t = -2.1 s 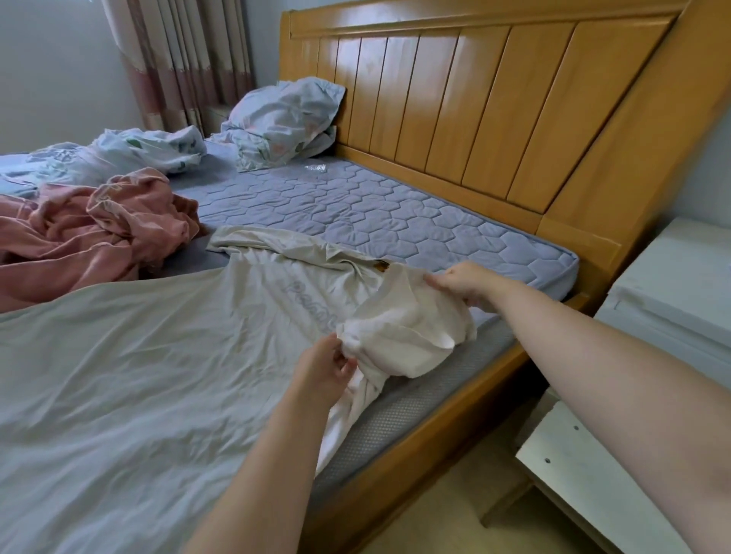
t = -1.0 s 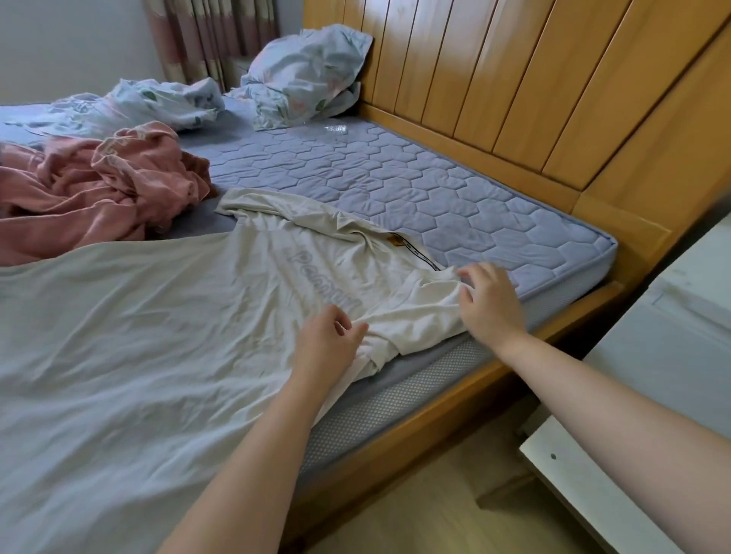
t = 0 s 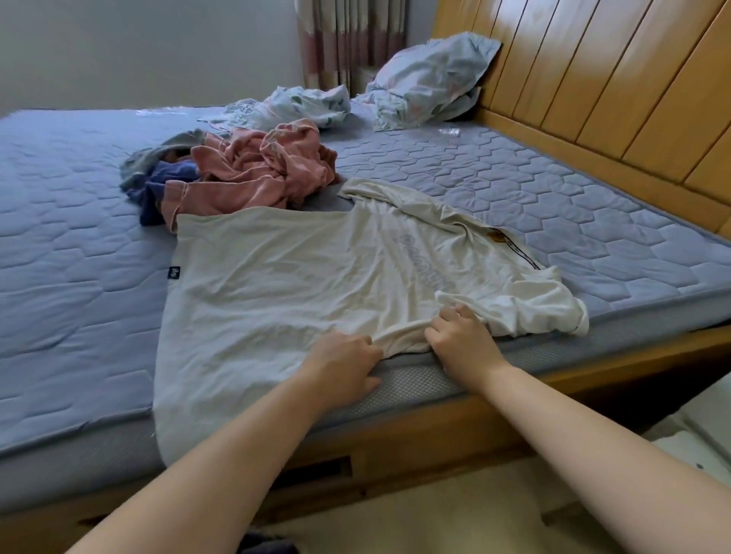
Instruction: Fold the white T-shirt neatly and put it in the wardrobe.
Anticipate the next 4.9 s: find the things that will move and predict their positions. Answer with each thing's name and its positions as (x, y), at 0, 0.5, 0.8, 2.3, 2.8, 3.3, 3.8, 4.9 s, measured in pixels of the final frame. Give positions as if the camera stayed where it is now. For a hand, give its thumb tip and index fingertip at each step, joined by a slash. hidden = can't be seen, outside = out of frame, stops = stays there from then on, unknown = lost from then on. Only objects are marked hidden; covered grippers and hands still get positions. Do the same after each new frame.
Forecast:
white T-shirt: (331, 280) (345, 272) (346, 272) (346, 283) (348, 284) (340, 289) (335, 290) (332, 293)
left hand: (380, 363)/(374, 351) (191, 312)/(206, 288) (177, 311)/(180, 302) (126, 422)/(147, 409) (164, 398)/(137, 386) (128, 422)/(141, 413) (131, 391)/(135, 371) (316, 346)/(319, 324)
right hand: (455, 344)/(446, 351) (456, 318)/(440, 313) (432, 333)/(419, 314) (359, 356)/(347, 360) (272, 373)/(279, 380) (303, 379)/(287, 386) (262, 381)/(272, 394) (373, 327)/(364, 317)

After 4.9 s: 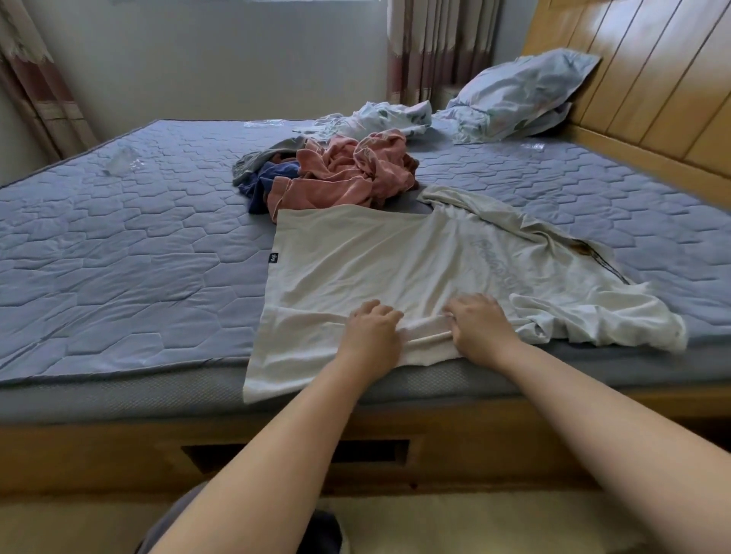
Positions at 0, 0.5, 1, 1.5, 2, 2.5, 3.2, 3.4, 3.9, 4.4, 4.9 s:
white T-shirt: (417, 280) (409, 280) (404, 275) (405, 269) (404, 271) (405, 268) (403, 268) (408, 263) (398, 272) (399, 269) (400, 267)
left hand: (399, 325)/(402, 308) (499, 305)/(491, 323) (544, 300)/(523, 288) (506, 273)/(486, 261) (514, 288)/(486, 274) (470, 296)/(450, 279) (491, 294)/(476, 272) (506, 280)/(473, 256) (501, 301)/(493, 280) (518, 322)/(532, 297) (509, 290)/(517, 287)
right hand: (453, 316)/(443, 307) (557, 301)/(574, 295) (596, 292)/(620, 303) (598, 235)/(607, 236) (606, 305)/(626, 314) (669, 313)/(652, 299) (631, 255)/(639, 270) (661, 258)/(668, 283) (667, 301)/(656, 299) (682, 285)/(669, 296) (561, 278)/(569, 282)

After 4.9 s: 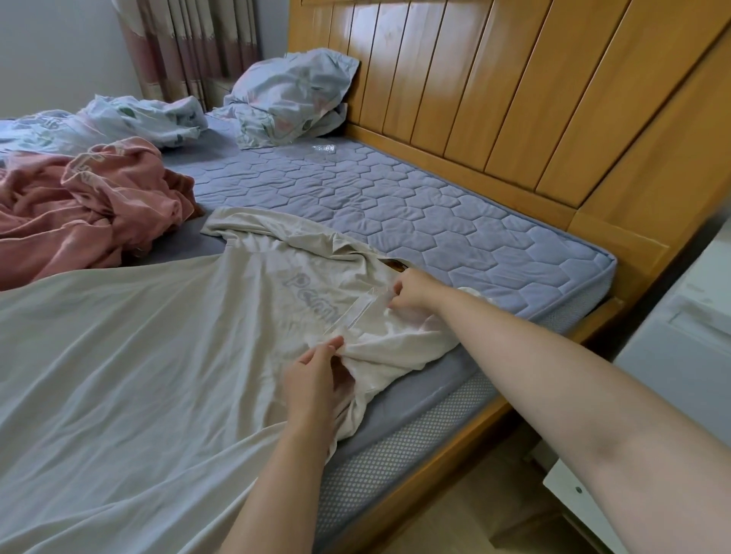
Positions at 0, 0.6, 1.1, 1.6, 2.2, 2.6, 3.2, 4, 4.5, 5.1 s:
white T-shirt: (183, 360) (177, 361) (178, 359) (182, 367) (171, 378) (178, 393) (191, 390) (174, 391) (165, 378) (179, 373)
left hand: (339, 349)/(347, 341) (357, 364)/(317, 326) (358, 385)/(375, 370) (334, 392)/(357, 391) (349, 448)/(340, 444) (336, 456)/(338, 476) (344, 441)/(346, 402) (311, 372)/(324, 370) (313, 368)/(316, 372) (343, 387)/(341, 356)
right hand: (387, 305)/(395, 307) (376, 290)/(367, 294) (464, 315)/(452, 312) (435, 320)/(423, 311) (382, 404)/(374, 404) (427, 389)/(419, 403) (377, 406)/(359, 377) (398, 403)/(410, 398) (391, 422)/(392, 415) (414, 374)/(412, 353)

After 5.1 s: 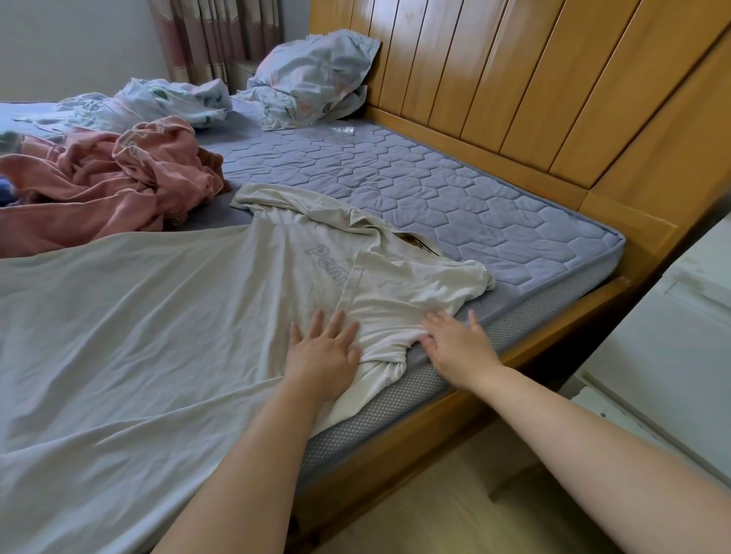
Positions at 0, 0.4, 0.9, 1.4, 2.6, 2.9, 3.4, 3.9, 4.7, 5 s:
white T-shirt: (217, 320) (216, 326) (235, 329) (243, 333) (252, 315) (258, 314) (267, 308) (262, 309) (249, 316) (244, 314)
left hand: (357, 340)/(356, 315) (322, 317)/(313, 296) (247, 271)/(228, 252) (252, 260)/(238, 238) (255, 263)/(244, 246) (254, 271)/(256, 257) (321, 216)/(305, 198) (294, 222)/(294, 218) (285, 271)/(288, 272) (262, 255)/(281, 265)
right hand: (421, 332)/(420, 316) (374, 316)/(374, 310) (369, 287)/(374, 284) (367, 213)/(371, 215) (308, 165)/(309, 153) (351, 244)/(341, 236) (357, 272)/(359, 274) (355, 272)/(356, 274) (364, 266)/(364, 266) (374, 250)/(370, 259)

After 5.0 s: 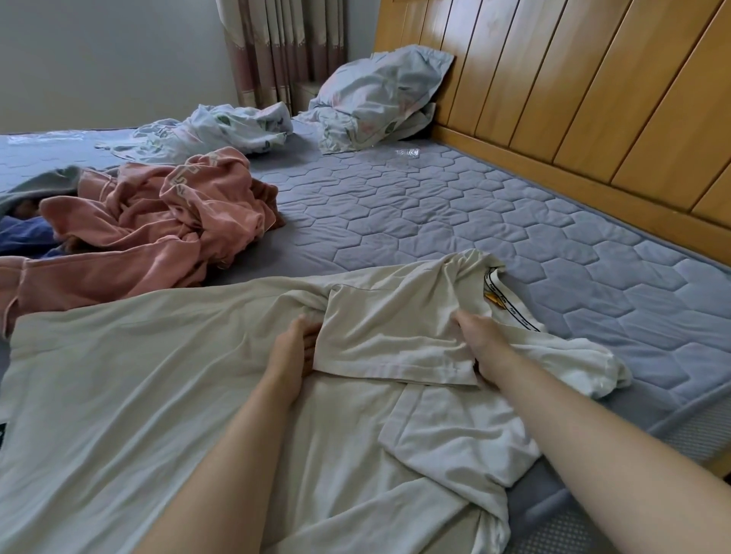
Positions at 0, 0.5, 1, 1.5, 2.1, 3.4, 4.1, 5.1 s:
white T-shirt: (286, 394) (295, 401) (304, 389) (304, 384) (310, 384) (310, 387) (312, 378) (296, 393)
left hand: (311, 317)/(334, 330) (306, 287)/(316, 288) (327, 282)/(336, 286) (343, 312)/(352, 288) (329, 268)/(330, 268) (315, 275)/(330, 281) (346, 273)/(337, 248) (357, 315)/(337, 283)
right hand: (450, 316)/(445, 329) (440, 258)/(439, 265) (425, 251)/(417, 254) (434, 259)/(420, 261) (438, 258)/(430, 250) (444, 257)/(439, 251) (439, 253)/(440, 234) (418, 306)/(427, 286)

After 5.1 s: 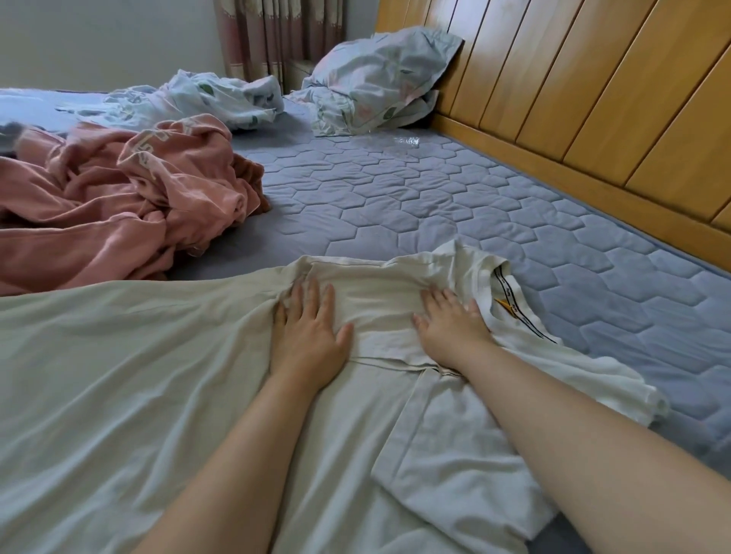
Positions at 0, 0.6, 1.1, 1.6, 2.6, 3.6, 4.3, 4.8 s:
white T-shirt: (274, 406) (286, 436) (282, 431) (252, 407) (251, 414) (250, 418) (252, 432) (266, 431)
left hand: (349, 319)/(327, 280) (152, 356)/(141, 334) outside outside outside outside (449, 379)/(431, 331) (550, 445)/(508, 405)
right hand: (418, 310)/(427, 287) (270, 342)/(275, 300) (195, 360)/(215, 340) (75, 269)/(110, 276) (143, 314)/(125, 312) (180, 271)/(194, 251) (503, 324)/(516, 307) (608, 376)/(601, 399)

